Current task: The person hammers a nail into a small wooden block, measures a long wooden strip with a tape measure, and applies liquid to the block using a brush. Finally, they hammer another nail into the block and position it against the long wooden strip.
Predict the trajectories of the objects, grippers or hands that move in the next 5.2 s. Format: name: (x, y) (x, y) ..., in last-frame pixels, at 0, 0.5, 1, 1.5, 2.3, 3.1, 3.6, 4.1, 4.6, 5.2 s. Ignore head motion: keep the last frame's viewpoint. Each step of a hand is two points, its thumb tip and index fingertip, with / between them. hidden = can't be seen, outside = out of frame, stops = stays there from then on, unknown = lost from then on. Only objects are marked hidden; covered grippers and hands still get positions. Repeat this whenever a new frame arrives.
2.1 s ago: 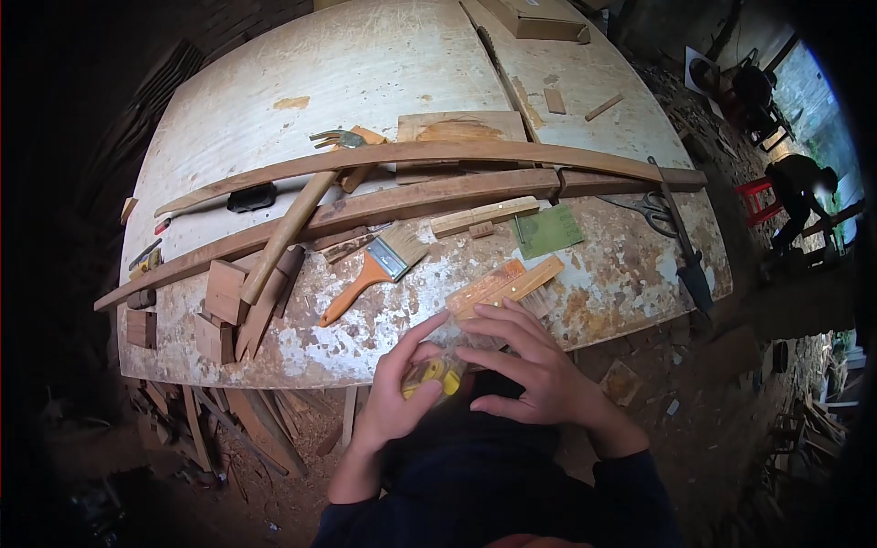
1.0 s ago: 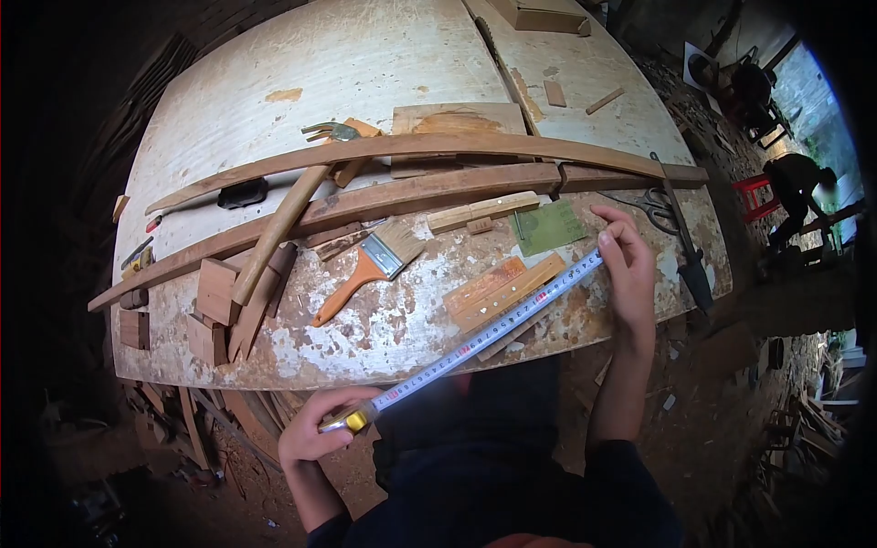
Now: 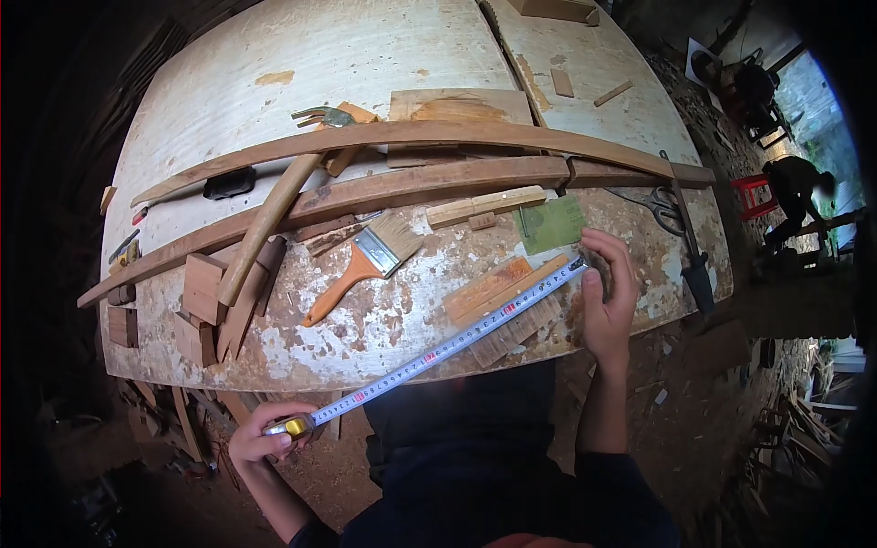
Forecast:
yellow tape measure: (293, 427) (279, 425) (283, 426) (282, 419) (263, 393) (262, 381) (260, 384) (258, 389) (260, 389) (260, 398)
left hand: (285, 441)/(314, 408) (268, 436)/(299, 407) (267, 440)/(302, 411) (254, 433)/(302, 411) (235, 409)/(287, 389) stops
right hand: (585, 267)/(587, 242) (530, 327)/(540, 295) (536, 320)/(545, 293) (522, 322)/(522, 287) (521, 320)/(522, 291) (524, 318)/(529, 290) (527, 318)/(531, 292) (531, 321)/(533, 293) (527, 320)/(537, 290) (534, 346)/(568, 285)

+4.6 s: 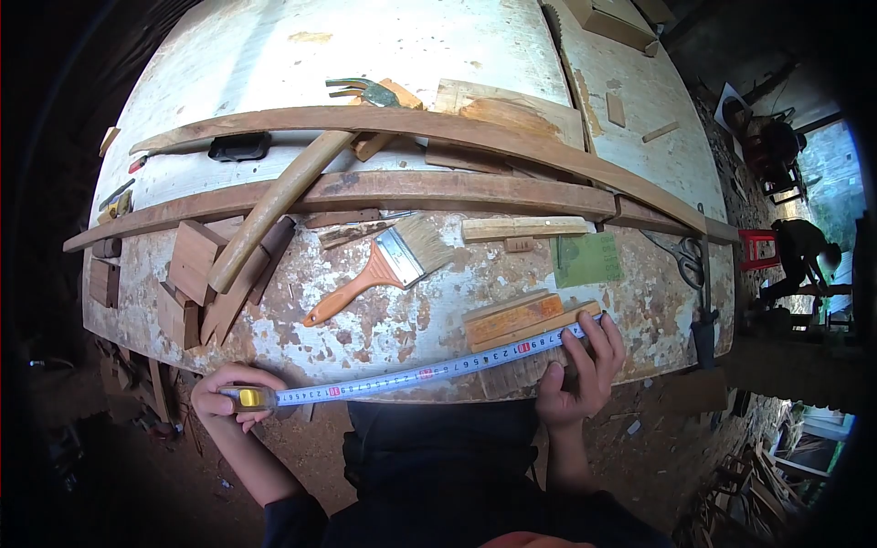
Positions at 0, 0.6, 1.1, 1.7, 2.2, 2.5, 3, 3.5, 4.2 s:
yellow tape measure: (252, 397) (247, 397) (231, 391) (264, 422) (256, 417) (270, 416) (260, 423) (259, 420) (254, 426)
wide flat wooden brush: (522, 334) (522, 334) (521, 306) (520, 293) (523, 297) (522, 297) (517, 298) (516, 298) (546, 293)
left hand: (218, 407)/(277, 389) (213, 405)/(274, 389) (195, 396)/(256, 384) (234, 434)/(291, 404) (228, 431)/(276, 403) (245, 429)/(291, 402) (235, 429)/(281, 407) (233, 419)/(280, 402) (226, 424)/(278, 409)
right hand: (554, 361)/(568, 330) (556, 389)/(602, 334) (540, 362)/(566, 328) (542, 355)/(565, 336) (537, 353)/(565, 336) (536, 353)/(564, 335) (537, 353)/(564, 335) (540, 354)/(566, 337) (543, 351)/(574, 338)

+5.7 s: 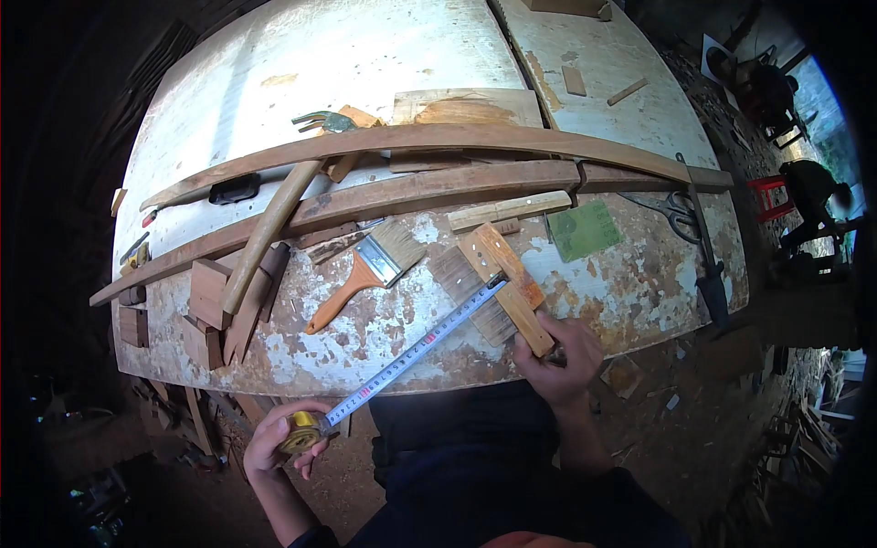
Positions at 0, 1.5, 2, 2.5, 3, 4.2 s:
yellow tape measure: (303, 429) (300, 420) (313, 422) (305, 428) (305, 428) (270, 444)
left hand: (280, 421)/(329, 412) (278, 404)/(330, 403) (291, 405)/(342, 407) (278, 413)/(332, 410) (279, 413)/(333, 412) (249, 445)/(290, 435)
right hand: (520, 335)/(540, 318) (513, 339)/(534, 319) (515, 342)/(528, 298) (516, 341)/(530, 291) stops

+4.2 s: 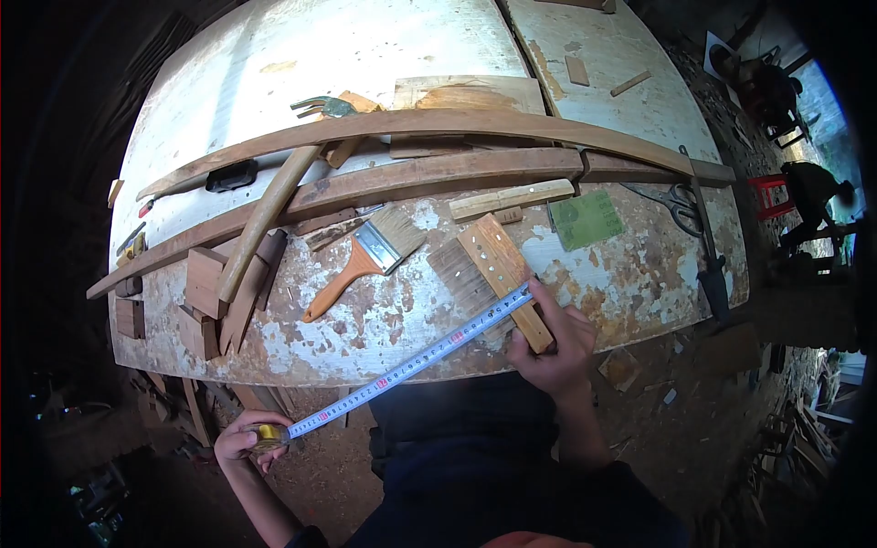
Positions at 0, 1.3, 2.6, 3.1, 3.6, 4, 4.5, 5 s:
yellow tape measure: (267, 436) (266, 436) (288, 411) (287, 412) (288, 412) (280, 419) (275, 392) (281, 383)
wide flat wooden brush: (492, 275) (508, 267) (514, 262) stops
left hand: (246, 438)/(288, 426) (244, 427)/(291, 421) (267, 392)/(311, 404) (269, 394)/(310, 402) (269, 395)/(311, 401) (253, 406)/(305, 404) (247, 396)/(270, 348) (256, 385)/(276, 333)
right hand: (523, 329)/(534, 280) (530, 318)/(559, 306) (535, 314)/(563, 299) stops

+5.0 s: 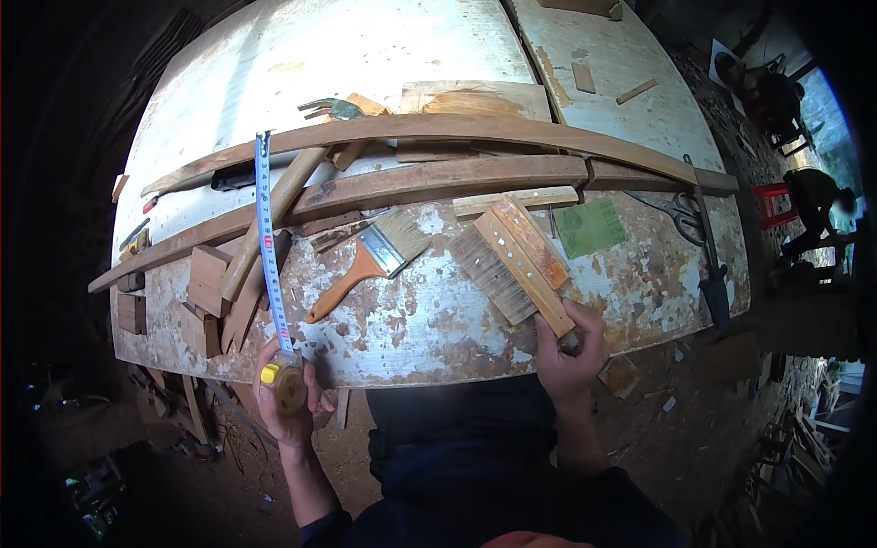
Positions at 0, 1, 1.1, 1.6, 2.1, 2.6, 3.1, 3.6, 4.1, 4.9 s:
yellow tape measure: (284, 384) (284, 376) (284, 375) (283, 373) (245, 366) (187, 351) (167, 337) (171, 345) stops
wide flat wooden brush: (516, 265) (514, 265) (514, 265) (514, 266) (514, 266) (514, 263) (504, 283) (496, 277) (495, 279) (447, 288)
orange-handled paintbrush: (370, 259) (370, 259) (370, 259) (370, 259) (370, 259) (370, 259) (370, 259) (370, 259) (373, 269) (488, 318)
left hand: (258, 385)/(279, 334) (261, 377)/(280, 332) (262, 377)/(279, 332) (261, 378)/(275, 333) (258, 368)/(228, 339) (199, 339)/(163, 329) (172, 325)/(152, 325) (319, 321)/(301, 299) (339, 319)/(320, 302) (472, 387)/(480, 372)

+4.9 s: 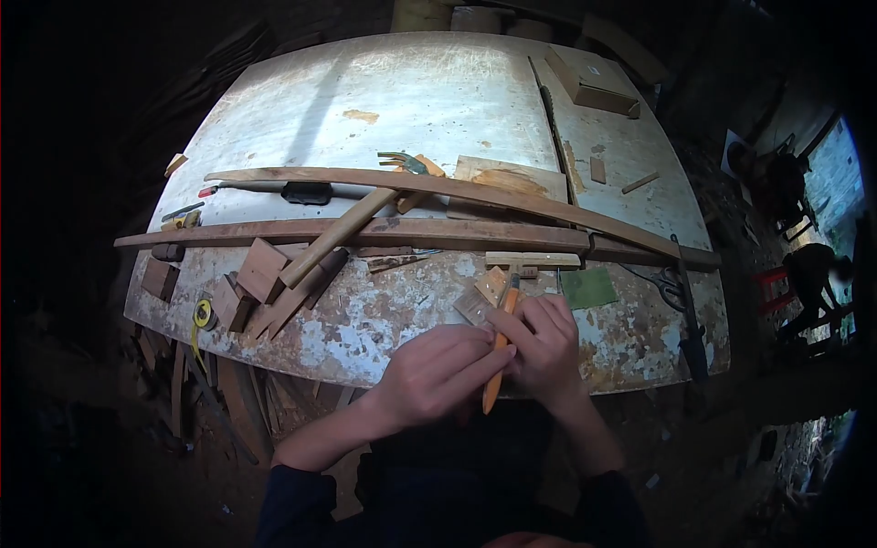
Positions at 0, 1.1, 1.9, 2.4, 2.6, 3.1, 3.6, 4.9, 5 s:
wide flat wooden brush: (485, 296) (489, 279) (491, 280) (488, 282) (482, 282) (497, 286) (515, 272) (540, 285) (531, 281)
orange-handled paintbrush: (504, 336) (533, 245) (520, 241) (528, 250) (517, 251) (554, 265) (594, 261) (597, 273) (580, 281)
left hand: (493, 371)/(504, 347) (487, 313)/(469, 194) (493, 316)/(463, 207) (489, 318)/(447, 211) (488, 319)/(443, 212) (512, 320)/(496, 247) (563, 191)/(503, 226) (595, 197)/(545, 227) (590, 190)/(542, 223)
right hand: (495, 332)/(495, 315) (531, 251)/(528, 248) (509, 254)/(510, 251) (517, 265)/(516, 255) (512, 260)/(513, 256) (540, 268)/(536, 260) (602, 263)/(587, 242) (603, 274)/(589, 259) (594, 282)/(581, 267)

